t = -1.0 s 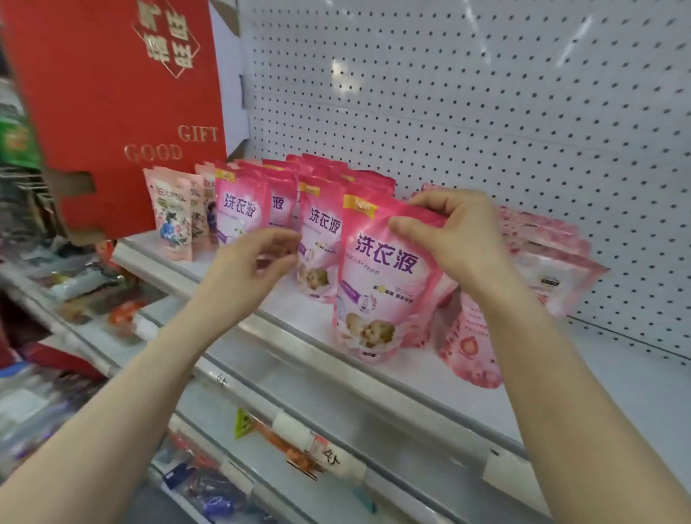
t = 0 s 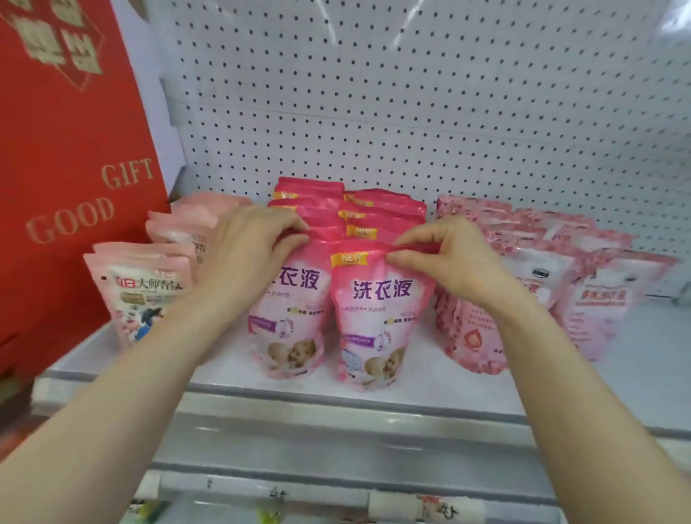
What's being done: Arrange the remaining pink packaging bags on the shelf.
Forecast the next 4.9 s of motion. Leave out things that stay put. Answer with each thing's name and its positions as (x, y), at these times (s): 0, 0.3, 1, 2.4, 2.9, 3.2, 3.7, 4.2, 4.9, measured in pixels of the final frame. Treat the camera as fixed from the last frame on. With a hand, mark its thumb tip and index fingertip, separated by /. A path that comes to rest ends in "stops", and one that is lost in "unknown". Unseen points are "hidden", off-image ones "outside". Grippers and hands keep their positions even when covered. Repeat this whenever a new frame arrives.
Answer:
bright pink laundry detergent pouch: (378, 313) (386, 314) stops
left hand: (308, 235)/(308, 233) (312, 237)/(313, 232) (318, 207)/(322, 209) (312, 222)/(315, 221) (309, 191)/(316, 187) (305, 210)/(316, 198) (296, 209)/(303, 200) (297, 198)/(299, 186) (304, 250)/(302, 235)
right hand: (386, 258)/(386, 253) (390, 262)/(391, 250) (373, 212)/(377, 214) (402, 227)/(400, 219) (387, 210)/(382, 203) (385, 209)/(382, 207) (387, 218)/(382, 214) (370, 220)/(376, 220) (379, 272)/(426, 274)

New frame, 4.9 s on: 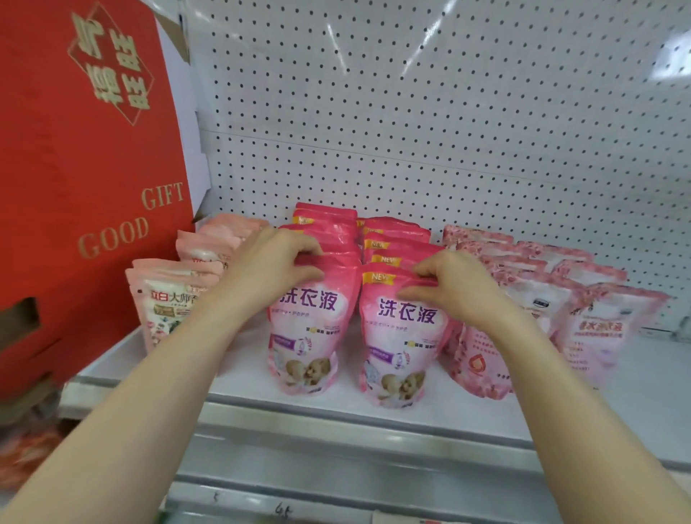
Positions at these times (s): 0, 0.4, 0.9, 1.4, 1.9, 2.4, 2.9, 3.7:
bright pink laundry detergent pouch: (403, 335) (407, 340) (322, 320) stops
small peach floral detergent pouch: (171, 308) (171, 308) (180, 319) (194, 314) (190, 312) (190, 313) (183, 315) (181, 320)
left hand: (325, 272)/(323, 258) (321, 274)/(326, 239) (212, 367)/(128, 314) (209, 363)/(167, 305) (201, 249)/(204, 249) (192, 251)/(200, 250) (201, 332)/(146, 279) (179, 358)/(155, 305)
right hand: (392, 296)/(436, 299) (393, 297)/(426, 298) (223, 236)/(215, 228) (216, 256)/(221, 251) (235, 236)/(235, 232) (235, 229)/(234, 224) (212, 308)/(212, 266) (231, 329)/(220, 327)

